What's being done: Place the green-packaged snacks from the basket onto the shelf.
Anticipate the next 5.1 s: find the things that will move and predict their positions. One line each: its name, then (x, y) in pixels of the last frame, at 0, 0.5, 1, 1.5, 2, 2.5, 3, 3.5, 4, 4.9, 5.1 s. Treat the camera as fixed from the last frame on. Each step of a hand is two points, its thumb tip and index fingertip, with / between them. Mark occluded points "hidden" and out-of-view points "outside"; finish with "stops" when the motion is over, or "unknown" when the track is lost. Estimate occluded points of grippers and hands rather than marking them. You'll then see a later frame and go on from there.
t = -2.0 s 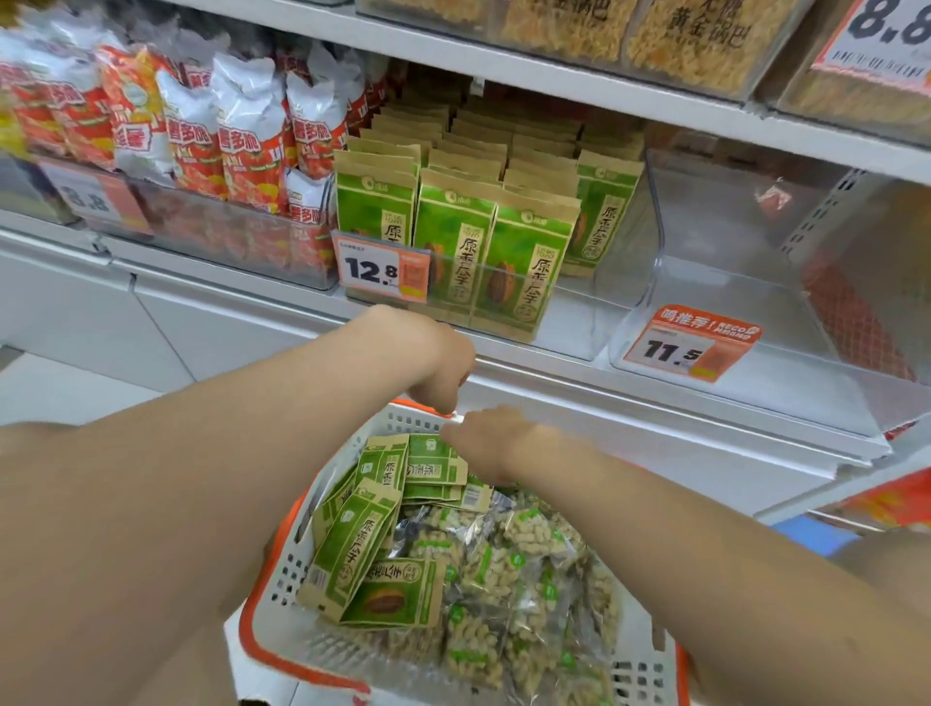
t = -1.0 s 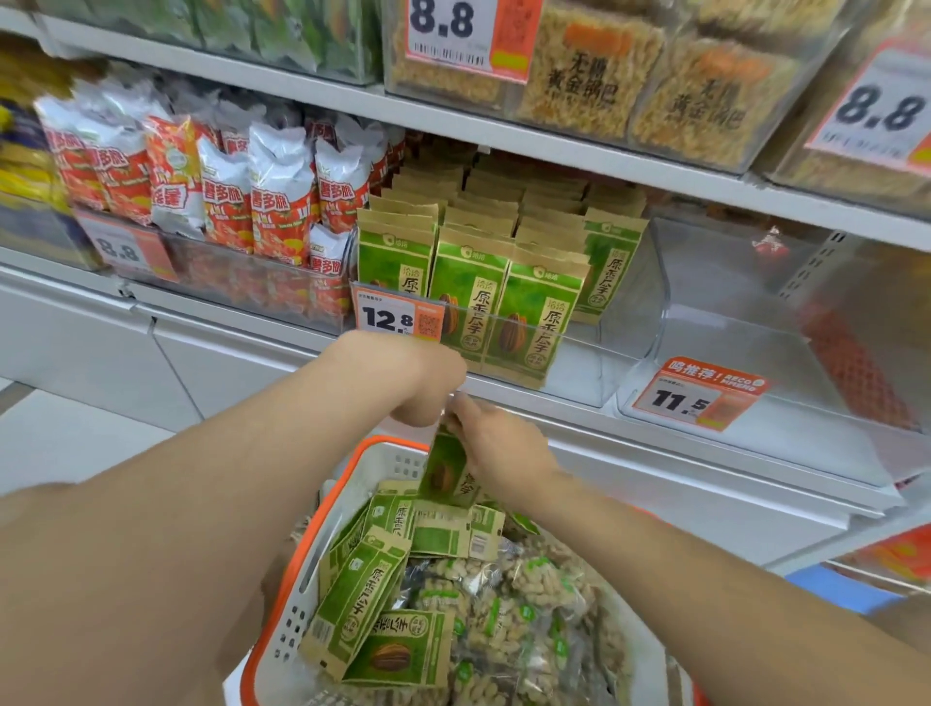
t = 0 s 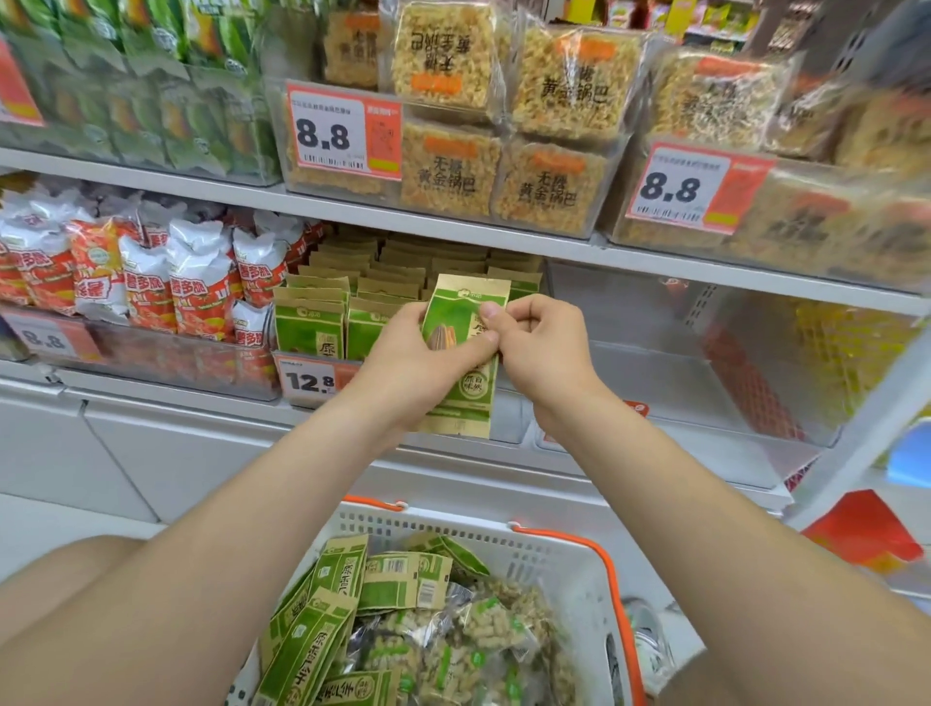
green sunflower seed packet: (463, 357) (487, 368) (499, 347) (523, 310) (513, 325) (499, 327) (496, 327) (519, 327) stops
green sunflower seed packet: (358, 691) (358, 691) (358, 691) (358, 691) (358, 691) (358, 691) (358, 691) (358, 691) outside (465, 408) (474, 371)
left hand: (500, 336)/(465, 316) (509, 425)/(485, 352) (530, 379)/(496, 332) (453, 370)/(464, 304) (454, 372)/(460, 308) (473, 365)/(462, 310) (460, 369)/(460, 313) (415, 557)/(406, 556) (373, 696)/(403, 693) (403, 424)/(419, 397) (386, 373)/(427, 388)
right hand: (487, 303)/(494, 326) (500, 337)/(513, 332) (511, 341)/(514, 319) (540, 292)/(531, 269) (545, 303)/(522, 292) (529, 327)/(529, 312) (534, 324)/(524, 307) (452, 495)/(449, 483) (433, 572)/(424, 578) (511, 375)/(536, 369) (510, 322)/(519, 336)

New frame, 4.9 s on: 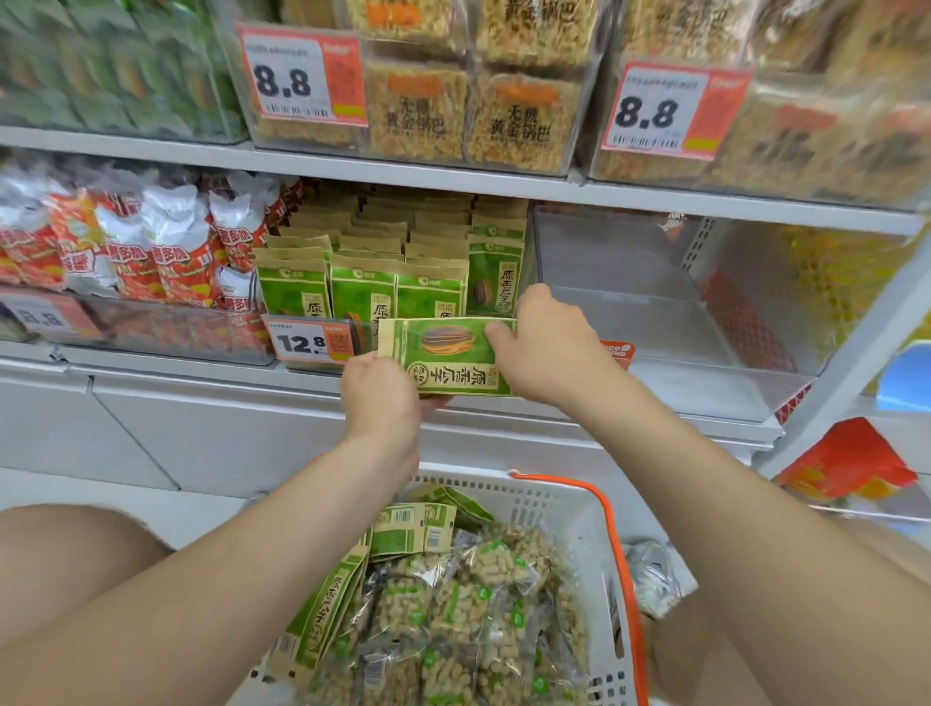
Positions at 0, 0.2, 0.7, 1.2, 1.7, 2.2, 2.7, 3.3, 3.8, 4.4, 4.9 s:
green sunflower seed packet: (451, 357) (456, 319) (467, 359) (473, 332) (510, 241) (496, 274) (491, 295) stops
left hand: (392, 376)/(406, 349) (370, 326)/(412, 339) (435, 264)/(471, 320) (453, 245)/(476, 292) (441, 271)/(451, 244) (433, 316)/(438, 254) (437, 316)/(440, 253) (437, 323)/(444, 263) (416, 405)/(409, 404) (390, 527)/(423, 516) (418, 515)/(442, 498)
right hand: (492, 319)/(518, 314) (485, 264)/(497, 280) (458, 272)/(467, 295) (481, 271)/(496, 305) (529, 208)/(538, 228) (527, 262)/(522, 264) (521, 272)/(518, 264) (514, 249)/(518, 243) (474, 368)/(462, 367) (487, 481)/(480, 489) (495, 470)/(484, 465)

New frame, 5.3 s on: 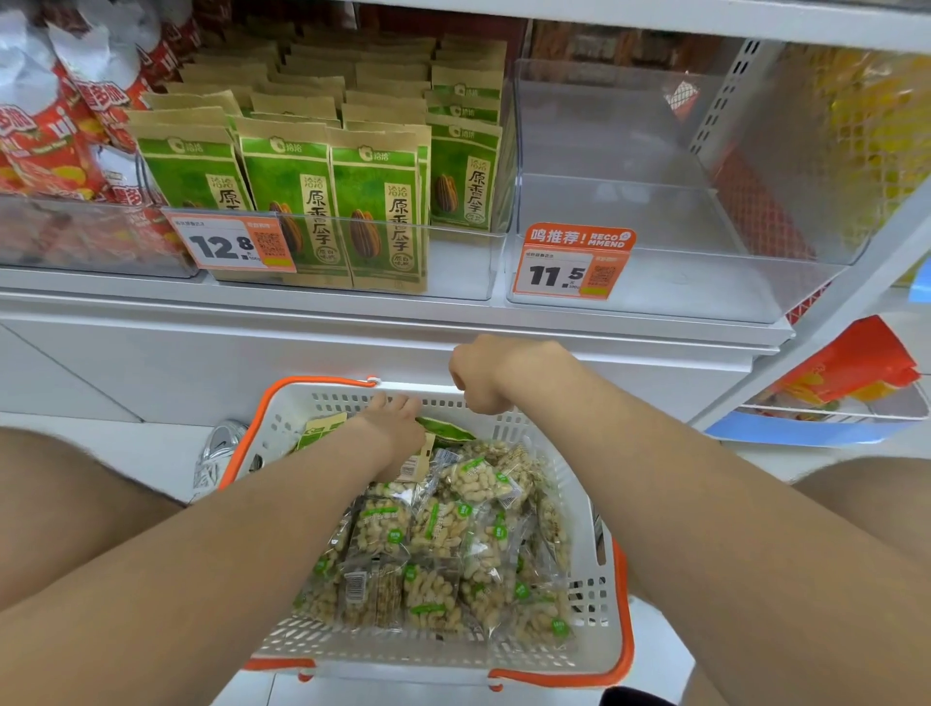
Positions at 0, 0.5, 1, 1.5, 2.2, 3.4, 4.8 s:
green sunflower seed packet: (444, 432) (440, 426) (483, 377) (424, 280) (479, 115) (439, 159) (455, 183)
left hand: (376, 449)/(395, 437) (392, 417)/(404, 426) (430, 333)/(439, 337) (380, 129)/(432, 198) (397, 195)/(399, 105) (366, 201)/(361, 153) (305, 473)/(314, 473)
right hand: (481, 387)/(478, 391) (483, 374)/(479, 380) (437, 383)/(477, 337) (441, 203)/(444, 241) (491, 74)/(498, 79) (451, 158)/(442, 123) (354, 422)/(361, 430)

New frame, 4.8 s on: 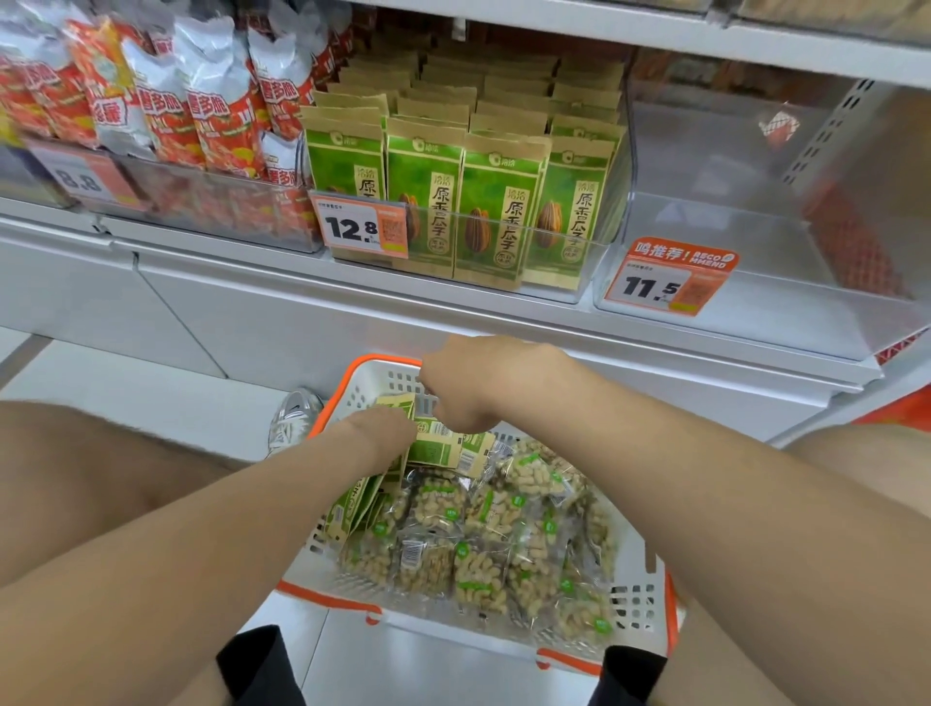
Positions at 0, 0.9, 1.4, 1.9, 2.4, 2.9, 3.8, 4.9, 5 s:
green sunflower seed packet: (354, 498) (556, 304) (634, 155) (592, 163) (569, 187) (564, 195) (575, 197) stops
green sunflower seed packet: (432, 444) (432, 444) (432, 444) (432, 444) (432, 444) (432, 444) (432, 444) (459, 445) (488, 417)
left hand: (384, 440)/(389, 442) (526, 252)/(543, 272) (567, 172)/(563, 154) (516, 198)/(531, 124) (503, 189)/(526, 125) (506, 188)/(538, 123) (443, 410)/(449, 404) (465, 422)/(462, 418) (486, 394)/(476, 391)
right hand: (451, 397)/(456, 405) (553, 251)/(577, 245) (619, 147)/(639, 102) (615, 151)/(596, 104) (594, 194)/(581, 130) (565, 187)/(577, 121) (524, 375)/(523, 372) (516, 375)/(510, 376) (526, 357)/(512, 353)

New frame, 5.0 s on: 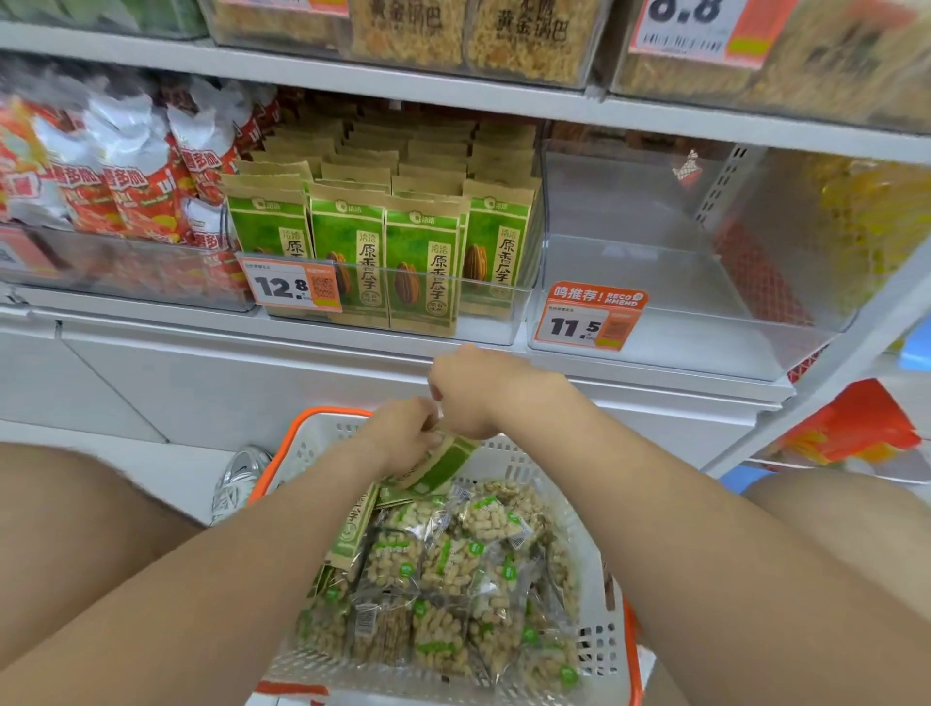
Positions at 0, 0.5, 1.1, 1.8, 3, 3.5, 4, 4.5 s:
green sunflower seed packet: (436, 463) (465, 378) (508, 253) (499, 196) (480, 261) (489, 272) stops
green sunflower seed packet: (400, 495) (400, 495) (400, 495) (400, 495) (400, 495) (400, 495) (400, 495) (429, 451)
left hand: (432, 440)/(423, 437) (417, 335)/(419, 347) (486, 191)/(468, 243) (437, 234)/(451, 186) (429, 239)/(457, 204) (415, 403)/(426, 402) (388, 497)/(435, 479) (408, 481)/(433, 445)
right hand: (462, 402)/(448, 398) (498, 478)/(451, 354) (524, 216)/(544, 189) (523, 185)/(537, 184) (511, 230)/(520, 205) (469, 419)/(460, 414) (473, 449)/(467, 437) (474, 431)/(472, 425)

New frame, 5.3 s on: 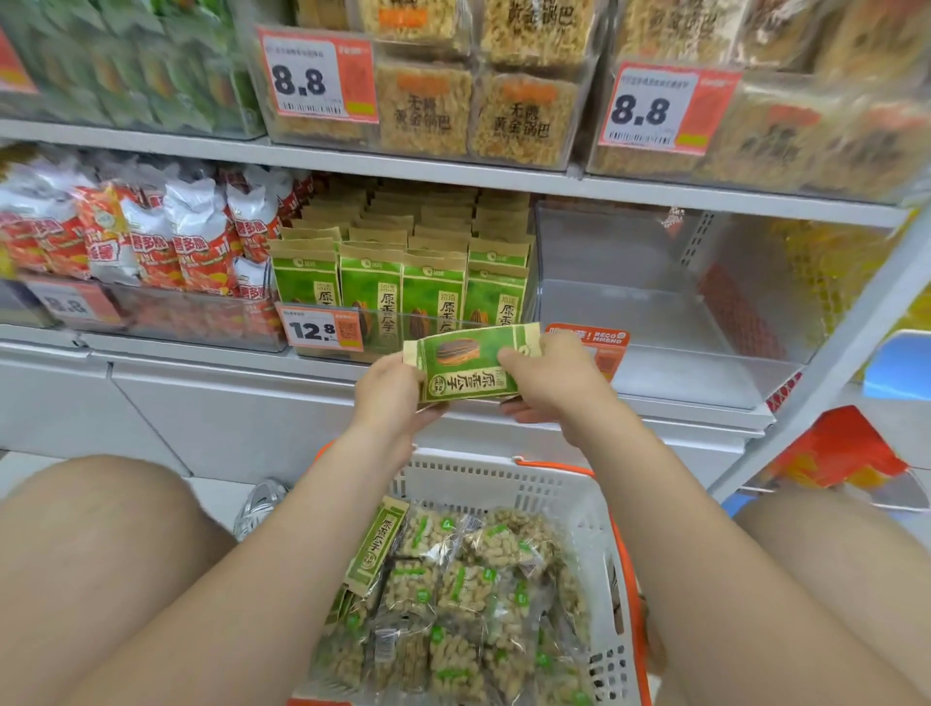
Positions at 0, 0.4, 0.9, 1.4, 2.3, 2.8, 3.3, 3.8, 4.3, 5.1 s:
green sunflower seed packet: (471, 364) (506, 297) (509, 245) (489, 309) stops
green sunflower seed packet: (325, 540) (325, 540) (325, 540) (325, 540) (325, 540) (331, 518) (378, 481) (433, 438) (469, 371) (499, 276)
left hand: (420, 380)/(429, 357) (477, 306)/(497, 289) (430, 289)/(448, 247) (421, 270)/(442, 247) (356, 495)/(358, 501) (316, 565)/(334, 544) (329, 535)/(342, 521) (385, 408)/(394, 421) (419, 291)/(422, 340) (435, 208)/(438, 219)
right hand: (506, 350)/(506, 367) (519, 275)/(526, 286) (543, 226)/(530, 208) (503, 278)/(513, 263) (425, 474)/(421, 463) (409, 464)/(407, 459) (416, 465)/(415, 462) (475, 448)/(449, 415) (456, 341)/(447, 314) (500, 265)/(504, 246)

